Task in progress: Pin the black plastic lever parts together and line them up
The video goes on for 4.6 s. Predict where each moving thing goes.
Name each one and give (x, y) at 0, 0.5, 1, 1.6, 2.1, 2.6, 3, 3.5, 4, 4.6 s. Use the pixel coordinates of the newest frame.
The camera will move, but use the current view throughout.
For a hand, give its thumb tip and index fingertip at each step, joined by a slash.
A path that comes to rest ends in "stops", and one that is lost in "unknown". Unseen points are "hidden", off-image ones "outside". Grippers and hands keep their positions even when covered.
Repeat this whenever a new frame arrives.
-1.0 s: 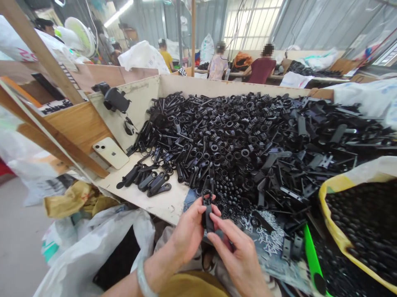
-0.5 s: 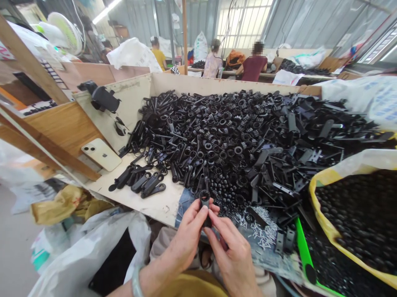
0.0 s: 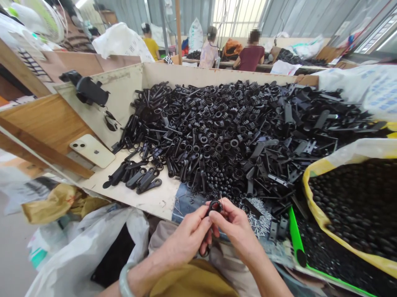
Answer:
black plastic ring-ended lever: (212, 216) (215, 209) (201, 230) (186, 214) (172, 200) (144, 175) (147, 180) stops
black plastic ring-ended lever: hidden hidden hidden hidden hidden hidden (196, 203) (185, 210) (201, 216) (203, 224)
thin metal pin: hidden hidden hidden hidden (216, 182) (206, 173) hidden hidden hidden hidden
left hand: (216, 215)/(220, 222) (208, 216)/(212, 220) (201, 220)/(208, 231) (194, 213)/(195, 208) (174, 200)/(177, 190) (152, 181)/(153, 169) (196, 191)/(203, 188) (194, 197)/(196, 195) (210, 206)/(208, 203) (212, 234)/(215, 228)
right hand: (211, 210)/(211, 210) (216, 205)/(219, 216) (203, 222)/(201, 219) (218, 194)/(215, 194) (216, 184)/(214, 184) (206, 177)/(206, 179) (203, 189)/(201, 192) (213, 199)/(212, 204) (211, 217)/(211, 211) (216, 220)/(209, 218)

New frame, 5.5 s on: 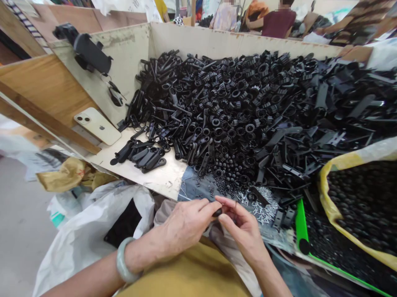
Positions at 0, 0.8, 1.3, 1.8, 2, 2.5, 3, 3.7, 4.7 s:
black plastic ring-ended lever: (216, 213) (201, 211) (200, 216) (191, 190) (193, 187) (191, 189) (199, 194) (200, 197) (206, 201)
thin metal pin: hidden hidden hidden (246, 202) hidden hidden hidden (235, 205) hidden
left hand: (212, 217)/(224, 213) (214, 212)/(210, 211) (212, 216)/(214, 217) (189, 191)/(191, 193) (190, 189)/(190, 191) (202, 189)/(197, 197) (215, 194)/(207, 202) (216, 199)/(209, 203) (210, 217)/(208, 210)
right hand: (219, 213)/(215, 199) (209, 203)/(204, 193) (209, 207)/(201, 198) (232, 204)/(228, 200) (251, 203)/(247, 202) (239, 201)/(234, 203) (218, 199)/(216, 200) (216, 203)/(213, 203) (213, 202)/(210, 199)

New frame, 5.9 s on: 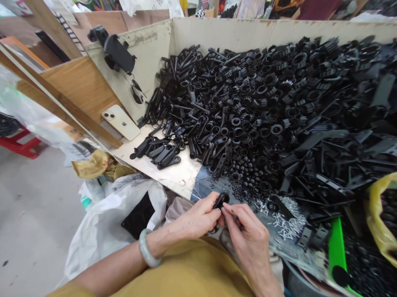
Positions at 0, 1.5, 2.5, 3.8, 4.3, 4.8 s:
black plastic ring-ended lever: (219, 204) (217, 198) (211, 198) (225, 196) (224, 189) (215, 198)
flat black plastic lever plate: hidden hidden hidden (287, 172) (239, 188) (230, 206)
thin metal pin: hidden hidden hidden (291, 173) (260, 189) hidden
left hand: (220, 213)/(221, 213) (223, 200)/(222, 200) (217, 198)/(217, 197) (236, 192)/(229, 186) (240, 193)/(228, 181) (226, 193)/(225, 188)
right hand: (227, 211)/(221, 211) (233, 214)/(219, 202) (226, 214)/(214, 201) (283, 179)/(282, 181) (243, 188)/(239, 197) (239, 213)/(233, 203)

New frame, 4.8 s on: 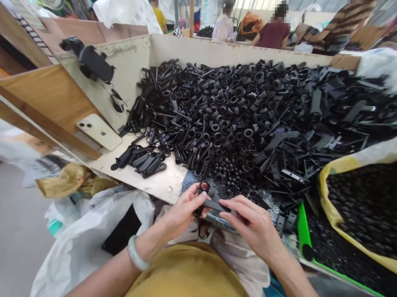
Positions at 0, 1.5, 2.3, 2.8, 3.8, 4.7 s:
black plastic ring-ended lever: (201, 200) (216, 209) (216, 203) (175, 186) (159, 172) (159, 172)
left hand: (210, 194)/(210, 190) (213, 226)/(219, 213) (211, 209)/(206, 221) (175, 188)/(175, 192) (204, 189)/(210, 199) (190, 189)/(192, 194)
right hand: (224, 211)/(218, 202) (209, 209)/(211, 215) (214, 200)/(215, 203) (198, 203)/(197, 199) (212, 173)/(218, 176) (211, 196)/(207, 199)

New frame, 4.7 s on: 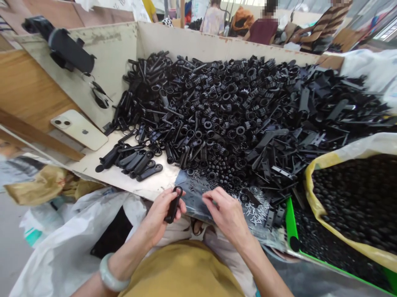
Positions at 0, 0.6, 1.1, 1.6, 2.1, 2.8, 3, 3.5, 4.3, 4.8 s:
black plastic ring-ended lever: (174, 205) (187, 199) (202, 199) (203, 207) (205, 221) (193, 216) (192, 216) (187, 201) (194, 201) (190, 198)
left hand: (182, 190)/(184, 194) (202, 195)/(198, 191) (210, 205)/(212, 198) (211, 209)/(212, 212) (205, 225)/(215, 220) (201, 225)/(199, 217) (200, 225)/(197, 219) (184, 203)/(189, 199) (191, 202)/(197, 201) (205, 198)/(201, 203)
right hand: (204, 195)/(200, 199) (216, 173)/(214, 172) (215, 196)/(208, 194) (218, 206)/(209, 202) (213, 216)/(216, 195) (202, 210)/(197, 202) (202, 212)/(196, 204) (230, 202)/(226, 203) (222, 197)/(219, 200) (214, 202)/(210, 203)

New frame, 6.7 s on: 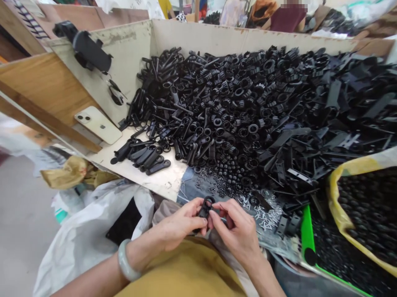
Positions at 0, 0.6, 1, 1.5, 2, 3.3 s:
black plastic ring-ended lever: (205, 210) (202, 205) (197, 201) (196, 199) (196, 199) (206, 202)
left hand: (208, 226)/(209, 210) (200, 218)/(209, 203) (200, 202)/(204, 202) (202, 199)/(201, 200) (203, 196)/(201, 199) (217, 197)/(213, 195)
right hand: (215, 211)/(212, 208) (209, 207)/(207, 213) (208, 211)/(201, 202) (218, 213)/(203, 202) (219, 215)/(203, 202) (267, 165)/(269, 160)

